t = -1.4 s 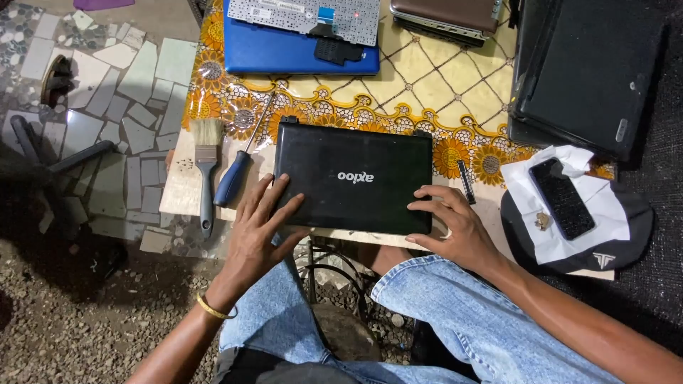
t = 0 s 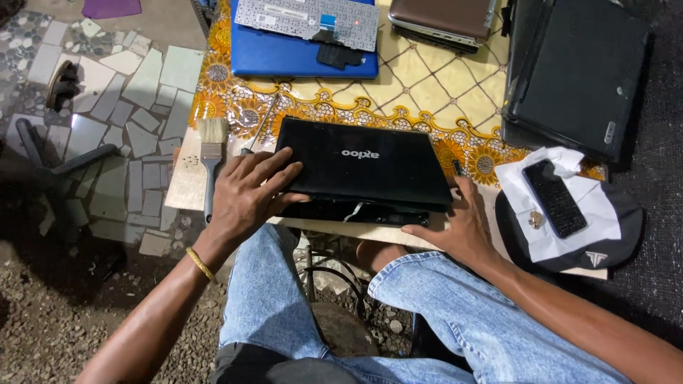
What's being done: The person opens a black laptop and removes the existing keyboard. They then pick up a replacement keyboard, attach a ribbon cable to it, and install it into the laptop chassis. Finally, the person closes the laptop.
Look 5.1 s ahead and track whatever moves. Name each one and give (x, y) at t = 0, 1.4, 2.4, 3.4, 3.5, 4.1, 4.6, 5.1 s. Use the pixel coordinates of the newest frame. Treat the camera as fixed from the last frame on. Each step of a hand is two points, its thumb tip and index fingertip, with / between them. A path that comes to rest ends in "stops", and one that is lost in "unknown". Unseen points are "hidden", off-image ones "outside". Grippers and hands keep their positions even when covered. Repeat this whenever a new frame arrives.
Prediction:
left hand: (307, 194)/(300, 168) (307, 205)/(300, 178) (308, 206)/(302, 180) (307, 215)/(300, 189) (307, 217)/(301, 192) (306, 221)/(302, 196) (313, 222)/(305, 190) (332, 218)/(320, 190)
right hand: (406, 228)/(435, 190) (364, 246)/(357, 218) (385, 253)/(376, 223) (428, 208)/(423, 231) (426, 212)/(421, 235) (416, 217)/(421, 239) (412, 232)/(426, 223) (416, 233)/(429, 222)

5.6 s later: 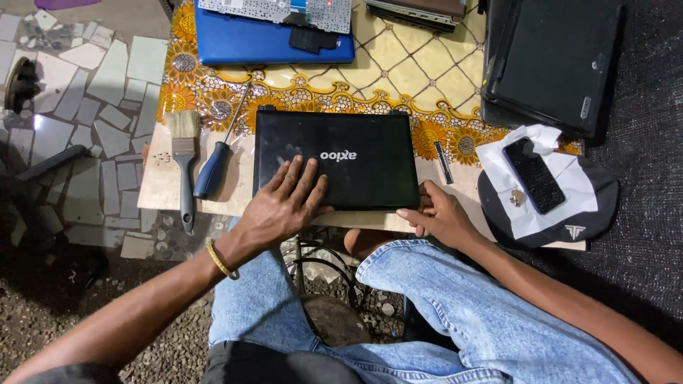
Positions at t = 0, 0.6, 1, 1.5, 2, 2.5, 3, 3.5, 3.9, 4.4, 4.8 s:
black Axioo laptop: (335, 159) (340, 160) (339, 151) (344, 147) (340, 148) (345, 157) (341, 156) (346, 155) (344, 137) (346, 104) (345, 94)
left hand: (333, 206)/(327, 179) (337, 149)/(319, 141) (334, 114)/(309, 127) (338, 109)/(309, 118) (338, 112)/(309, 122) (339, 126)/(313, 133) (344, 161)/(333, 142) (327, 152)/(331, 137) (333, 100)/(306, 104) (332, 63)/(313, 65) (343, 76)/(296, 69)
right hand: (400, 214)/(411, 205) (398, 209)/(399, 224) (408, 186)/(408, 211) (422, 166)/(421, 188) (424, 157)/(431, 183) (419, 177)/(420, 201) (425, 186)/(430, 208) (398, 198)/(426, 187) (398, 188)/(413, 166) (414, 144)/(427, 120) (437, 94)/(431, 103)

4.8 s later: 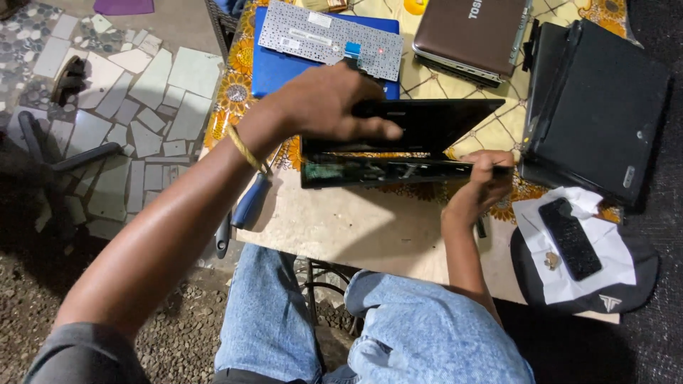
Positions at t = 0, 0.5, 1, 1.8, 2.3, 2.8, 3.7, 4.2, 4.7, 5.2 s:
black Axioo laptop: (393, 147) (393, 144) (390, 142) (392, 156) (387, 168) (384, 159) (383, 139) (385, 146) stops
left hand: (398, 137)/(351, 121) (358, 164)/(359, 147) (363, 173)/(346, 170) (442, 194)/(433, 188) (455, 222)/(435, 215) (436, 186)/(444, 167) (400, 169)/(399, 161) (360, 189)/(350, 186) (358, 178)/(350, 190) (377, 177)/(384, 171)
right hand: (485, 158)/(475, 162) (491, 126)/(481, 154) (520, 134)/(485, 153) (556, 192)/(486, 137) (522, 171)/(487, 156) (525, 145)/(471, 166) (507, 122)/(469, 148) (479, 133)/(479, 153) (404, 177)/(407, 166) (445, 166)/(462, 158)

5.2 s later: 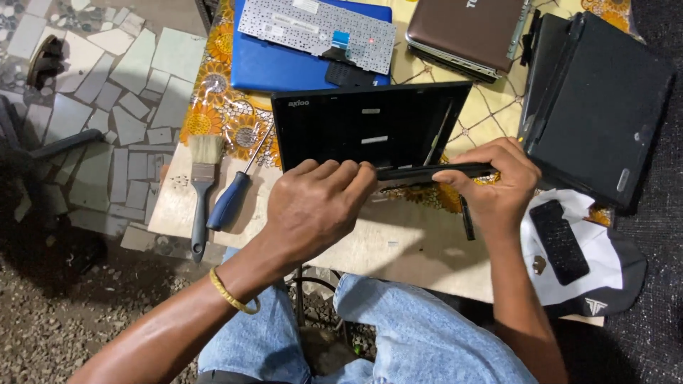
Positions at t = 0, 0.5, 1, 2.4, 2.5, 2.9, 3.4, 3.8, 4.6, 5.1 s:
black Axioo laptop: (374, 143) (379, 152) (383, 168) (406, 201) (405, 200) (400, 204) (388, 226) (368, 231) (369, 233) (375, 232)
left hand: (360, 181)/(368, 174) (358, 201)/(375, 189) (408, 216)/(426, 196) (358, 208)/(380, 190) (354, 208)/(383, 194) (370, 232)/(375, 211) (360, 273)/(379, 259) (351, 290)/(361, 284) (346, 288)/(338, 256) (346, 229)/(337, 209)
right hand: (434, 169)/(453, 161) (473, 171)/(491, 177) (478, 189)/(493, 197) (486, 200)/(506, 175) (488, 196)/(484, 168) (501, 198)/(486, 187) (490, 244)/(479, 227) (456, 252)/(458, 228) (436, 267)/(452, 231) (425, 270)/(448, 238)

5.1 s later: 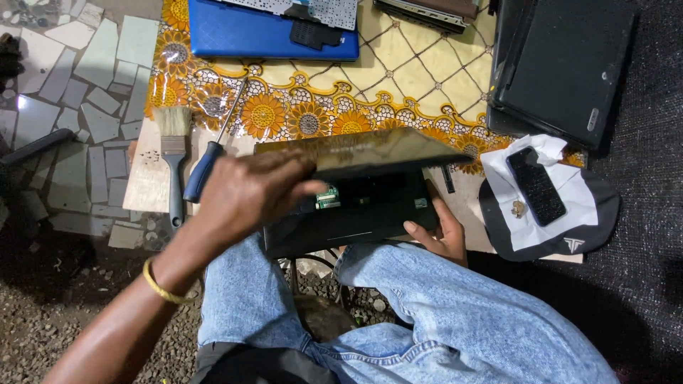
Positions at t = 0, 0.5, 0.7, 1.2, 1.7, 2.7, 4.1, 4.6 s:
black Axioo laptop: (352, 192) (346, 165) (344, 158) (343, 167) stops
left hand: (319, 186)/(309, 168) (308, 80)/(270, 101) (305, 57)/(252, 71) (314, 96)/(272, 117) (314, 107)/(282, 128) (315, 106)/(270, 124) (316, 109)/(277, 127) (318, 108)/(277, 124)
right hand: (407, 227)/(428, 195) (409, 222)/(426, 180) (408, 222)/(426, 180) (401, 241)/(409, 193) (420, 232)/(426, 198) (447, 225)/(446, 189) (445, 220)/(448, 187) (450, 204)/(452, 176)

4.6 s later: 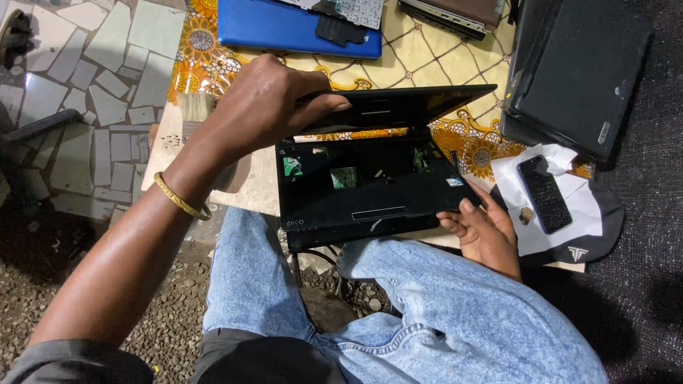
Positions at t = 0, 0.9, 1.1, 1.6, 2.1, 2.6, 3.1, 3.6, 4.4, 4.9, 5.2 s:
left hand: (348, 103)/(306, 116) (347, 102)/(306, 115) (348, 104)/(309, 118) (348, 104)/(304, 115) (349, 103)/(303, 114) (346, 102)/(308, 118) (347, 99)/(304, 113) (345, 89)/(293, 102) (361, 176)/(345, 154) (350, 233)/(358, 214) (352, 235)/(359, 217)
right hand: (463, 205)/(466, 179) (427, 230)/(435, 226) (425, 227)/(437, 228) (431, 235)/(436, 223) (429, 232)/(442, 233) (425, 227)/(441, 206) (431, 229)/(442, 210) (445, 217)/(451, 199) (439, 205)/(439, 207) (444, 200)/(448, 201) (452, 198)/(451, 199)

